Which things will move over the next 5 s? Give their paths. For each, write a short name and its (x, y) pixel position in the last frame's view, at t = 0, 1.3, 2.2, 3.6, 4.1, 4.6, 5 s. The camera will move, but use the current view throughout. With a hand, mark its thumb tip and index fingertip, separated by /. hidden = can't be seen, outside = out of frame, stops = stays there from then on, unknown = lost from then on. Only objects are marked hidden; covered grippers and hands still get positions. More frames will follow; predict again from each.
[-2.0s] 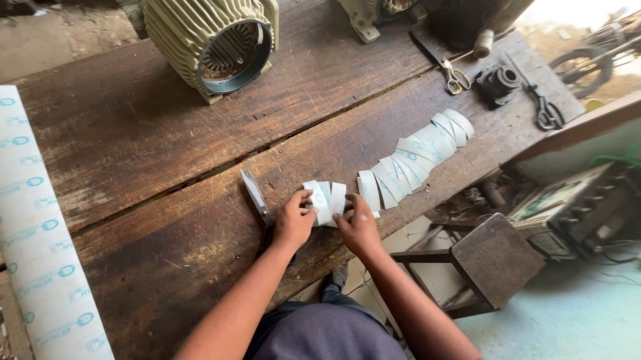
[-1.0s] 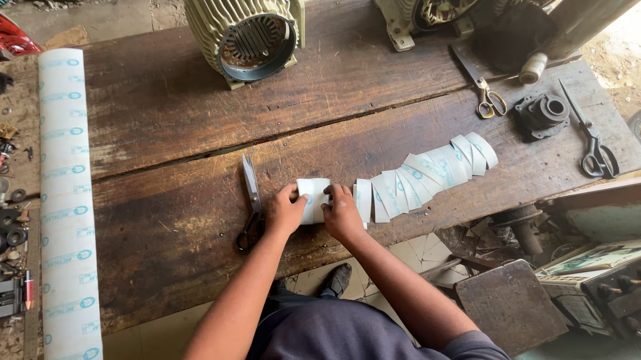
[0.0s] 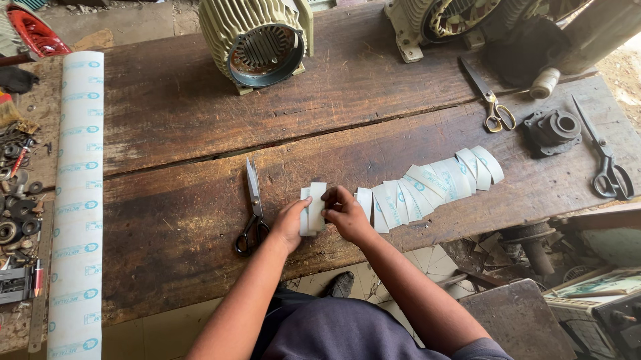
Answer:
stack of white insulation paper strips: (314, 209) (318, 215) (313, 215) (349, 218) (368, 226) (375, 237) (364, 238)
left hand: (310, 197)/(318, 199) (327, 206)/(332, 206) (313, 196)/(324, 199) (359, 208)/(365, 212) (382, 221)/(390, 223) (390, 233)/(400, 237) (377, 228)/(389, 231)
right hand: (321, 210)/(321, 197) (343, 217)/(359, 201) (356, 224)/(360, 219) (382, 240)/(403, 225) (408, 234)/(435, 228) (406, 239)/(426, 229) (396, 234)/(412, 224)

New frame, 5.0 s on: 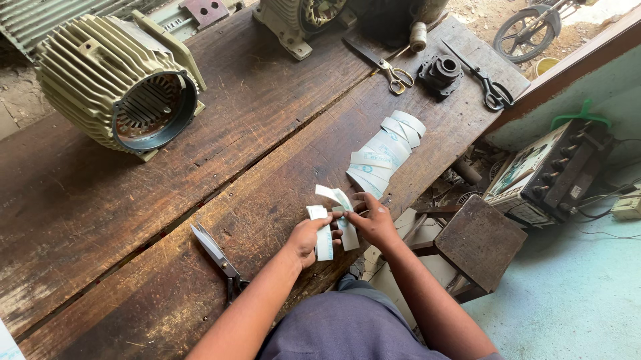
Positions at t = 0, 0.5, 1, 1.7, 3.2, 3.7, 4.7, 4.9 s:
stack of white insulation paper strips: (322, 232) (320, 238) (281, 235) (284, 233) (315, 253) (316, 192) (307, 193) (303, 195)
left hand: (328, 217)/(340, 214) (324, 222)/(334, 218) (286, 223)/(293, 216) (277, 217)/(282, 209) (323, 247)/(331, 247) (321, 178)/(332, 180) (288, 179)/(311, 177) (295, 183)/(309, 184)
right hand: (347, 214)/(354, 198) (340, 212)/(343, 202) (329, 214)/(328, 196) (305, 221)/(301, 205) (338, 197)/(334, 186) (332, 210)/(334, 198) (317, 196)/(320, 182) (318, 204)/(321, 192)

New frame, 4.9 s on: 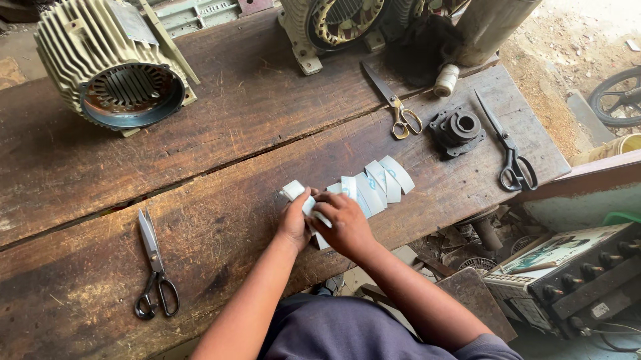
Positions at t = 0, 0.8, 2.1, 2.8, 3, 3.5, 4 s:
stack of white insulation paper strips: (304, 202) (296, 211) (300, 209) (282, 231) (285, 232) (295, 229) (293, 224)
left hand: (303, 187)/(317, 192) (296, 193)/(307, 197) (286, 190)/(305, 197) (287, 213)/(296, 217) (291, 215)/(298, 220) (286, 205)/(309, 215) (296, 203)/(304, 209)
right hand: (314, 218)/(320, 207) (344, 204)/(354, 188) (309, 218)/(317, 202) (317, 229)/(328, 211) (313, 236)/(322, 218) (310, 232)/(320, 211) (310, 263)/(303, 230)

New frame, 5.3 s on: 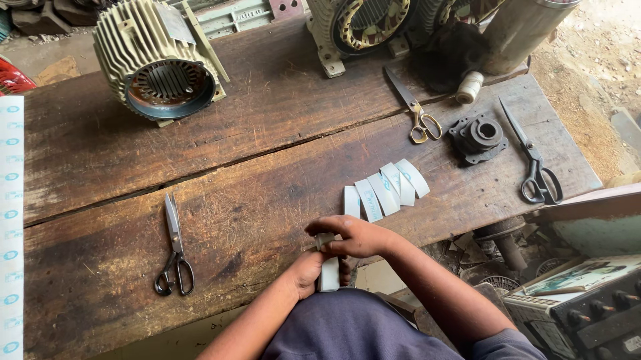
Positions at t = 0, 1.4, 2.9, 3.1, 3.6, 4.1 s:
stack of white insulation paper strips: (329, 264) (328, 205) (320, 224) stops
left hand: (335, 246)/(345, 255) (317, 186)/(339, 200) (329, 204)/(330, 214) stops
right hand: (325, 246)/(306, 224) (330, 220)/(338, 205) (403, 184)/(412, 161) (393, 189)/(395, 167) (403, 187)/(416, 170) (376, 203)/(387, 178)

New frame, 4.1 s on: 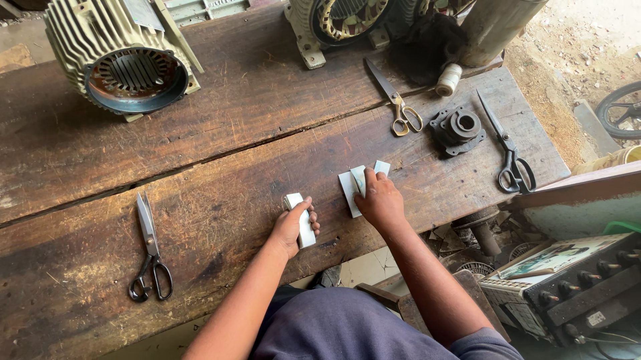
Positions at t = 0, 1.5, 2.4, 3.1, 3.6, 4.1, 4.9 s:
stack of white insulation paper strips: (301, 220) (313, 214) (326, 196) (320, 233) (338, 225) (326, 182) (379, 154)
left hand: (309, 199)/(311, 209) (333, 195)/(334, 207) (345, 182)/(360, 191) (343, 206)/(361, 214) (331, 209)/(344, 210) (312, 176)/(321, 185) (321, 171)/(315, 163)
right hand: (357, 196)/(368, 171) (399, 184)/(422, 168) (334, 214)/(349, 196) (330, 266)/(312, 196) (335, 262)/(307, 197) (325, 219)/(325, 191) (370, 176)/(384, 157)

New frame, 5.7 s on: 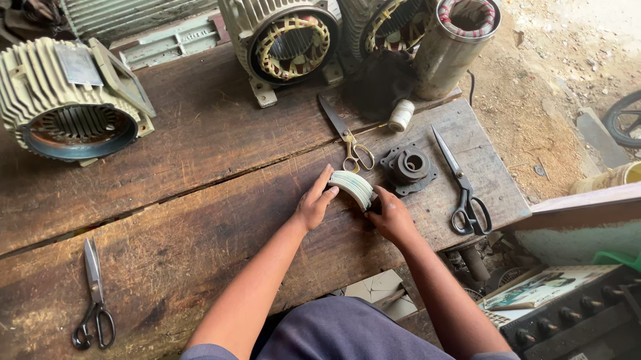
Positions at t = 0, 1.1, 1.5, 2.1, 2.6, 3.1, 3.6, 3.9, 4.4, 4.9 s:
stack of white insulation paper strips: (353, 186) hidden hidden (359, 169) (359, 169) (359, 169) hidden hidden hidden hidden
long white insulation paper sheet with blue print: hidden outside outside (10, 259) (66, 276) (136, 307) (215, 238) (136, 274) stops
black-handled scissors: (96, 294) (96, 294) (119, 273) (205, 202) (188, 187) stops
left hand: (335, 186)/(329, 164) outside outside (169, 319)/(179, 312) (192, 289)/(183, 279) (183, 269)/(154, 251) (103, 308)/(93, 301) (36, 359)/outside (53, 320)/(39, 327) (54, 328)/(34, 337)
right hand: (368, 216)/(375, 186) (208, 275)/(199, 261) (202, 262)/(198, 241) (268, 191)/(257, 185) (255, 289)/(232, 253) (285, 236)/(276, 206) (263, 234)/(275, 199) (186, 312)/(174, 280) (122, 322)/(114, 304) (122, 320)/(115, 305)

